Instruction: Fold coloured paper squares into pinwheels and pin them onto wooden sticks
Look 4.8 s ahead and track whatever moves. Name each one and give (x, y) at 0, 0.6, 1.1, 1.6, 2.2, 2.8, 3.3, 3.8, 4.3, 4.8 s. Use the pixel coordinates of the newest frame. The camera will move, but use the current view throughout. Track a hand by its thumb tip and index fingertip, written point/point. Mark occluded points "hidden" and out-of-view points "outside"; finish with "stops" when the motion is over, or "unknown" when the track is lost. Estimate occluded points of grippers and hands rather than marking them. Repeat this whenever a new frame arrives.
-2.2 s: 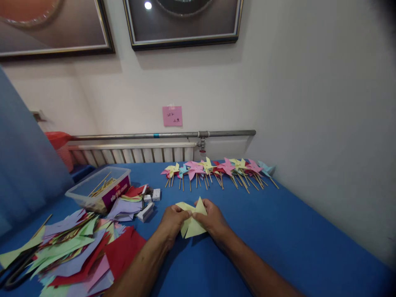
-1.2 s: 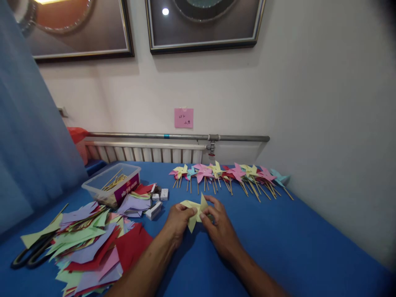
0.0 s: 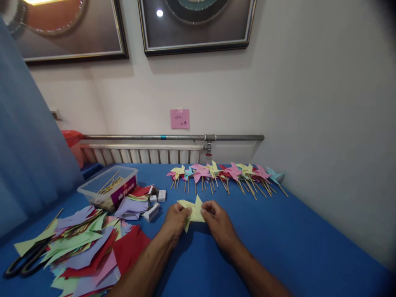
yellow paper pinwheel: (194, 212) (194, 212) (197, 215) (197, 216) (197, 215) (198, 217) (199, 217) (198, 216) (200, 215) (202, 213)
left hand: (196, 208)/(194, 211) (194, 208)/(193, 210) (198, 211)/(198, 215) (197, 212)/(198, 215) (198, 212)/(198, 215) (201, 215)/(200, 216) (203, 216)/(201, 217) (200, 216)/(197, 218) (200, 215)/(196, 217) (199, 209)/(196, 214)
right hand: (201, 210)/(200, 209) (211, 224)/(200, 217) (208, 224)/(203, 220) (204, 214)/(201, 219) (202, 214)/(204, 220) (202, 218)/(204, 224) (203, 218)/(206, 224) (201, 217)/(203, 213) (196, 215)/(198, 212) (203, 212)/(200, 210)

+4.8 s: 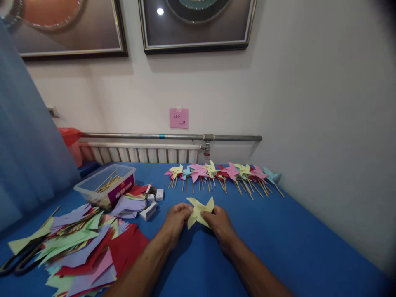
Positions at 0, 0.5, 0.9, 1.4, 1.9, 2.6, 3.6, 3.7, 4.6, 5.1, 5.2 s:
yellow paper pinwheel: (199, 212) (207, 203) stops
small white pin box: (149, 211) (149, 211) (151, 210) (155, 213) (154, 216) (157, 206) (156, 205) (156, 205) (151, 204) stops
left hand: (196, 208)/(193, 213) (193, 211)/(193, 215) (150, 199)/(151, 204) (157, 198)/(156, 194) (155, 204)/(159, 201) (153, 204)/(153, 208) (152, 207)/(153, 210) (152, 207)/(152, 210) (174, 213)/(177, 216) (178, 216)/(179, 220) (179, 218)/(179, 221)
right hand: (200, 211)/(197, 209) (207, 203)/(208, 205) (207, 203)/(210, 205) (206, 203)/(208, 205) stops

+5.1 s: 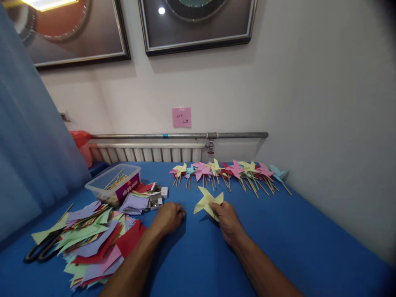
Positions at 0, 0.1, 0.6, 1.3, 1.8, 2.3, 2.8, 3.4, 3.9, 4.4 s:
yellow paper pinwheel: (209, 202) (209, 202) (208, 202) (208, 203) (209, 203) (206, 205) (204, 206) (200, 207) stops
left hand: (182, 213)/(183, 217) (183, 214)/(183, 218) (180, 216)/(184, 219) (180, 220)/(186, 223) (185, 223)/(189, 227) (194, 207)/(196, 210) (197, 209)/(200, 212) (194, 208)/(194, 212) stops
right hand: (208, 202)/(208, 202) (208, 202)/(208, 202) (208, 202)/(208, 202) (208, 202)/(208, 202) (208, 202)/(208, 201) (205, 203)/(205, 201) (200, 206)/(201, 204) (198, 208)/(199, 207) stops

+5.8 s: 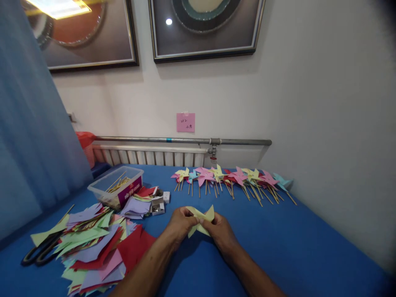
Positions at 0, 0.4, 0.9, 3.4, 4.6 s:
left hand: (204, 220)/(199, 217) (201, 218)/(196, 218) (202, 218)/(195, 220) (135, 166)/(137, 164) (196, 215)/(196, 219)

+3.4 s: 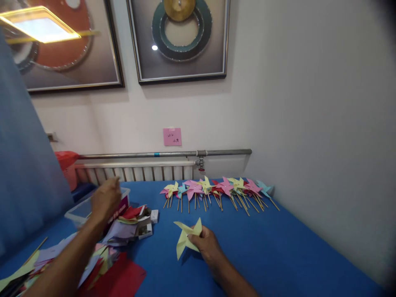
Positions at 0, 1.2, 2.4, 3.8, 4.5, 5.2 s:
left hand: (119, 187)/(122, 184) (183, 234)/(183, 238) (184, 238)/(185, 244) (184, 239)/(185, 245) (185, 239)/(185, 245) (186, 244)/(186, 247)

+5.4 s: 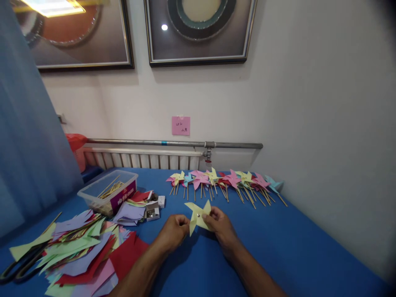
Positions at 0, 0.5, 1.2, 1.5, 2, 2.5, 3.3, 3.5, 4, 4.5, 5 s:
yellow paper pinwheel: (198, 215) (183, 204) (182, 202) (194, 196) (278, 181) (275, 183) stops
wooden stick: hidden (188, 223) (189, 224) (204, 217) (282, 196) (280, 196) (283, 199) stops
small metal pin: (198, 215) (183, 203) (182, 202) (193, 196) hidden hidden hidden hidden hidden hidden hidden
left hand: (193, 226)/(189, 229) (189, 219)/(186, 220) (189, 217)/(186, 220) (194, 218)/(190, 221) (199, 228)/(194, 234) (199, 230)/(194, 236) (200, 234)/(197, 239) (199, 234)/(199, 241) (197, 234)/(200, 240) (195, 232)/(199, 239) (198, 234)/(200, 241)
right hand: (202, 212)/(204, 210) (190, 230)/(192, 233) (194, 234)/(193, 238) (209, 224)/(207, 227) (285, 200)/(283, 202) (283, 200)/(282, 203) (271, 202)/(269, 206) (222, 213)/(222, 224) (189, 219)/(194, 236) stops

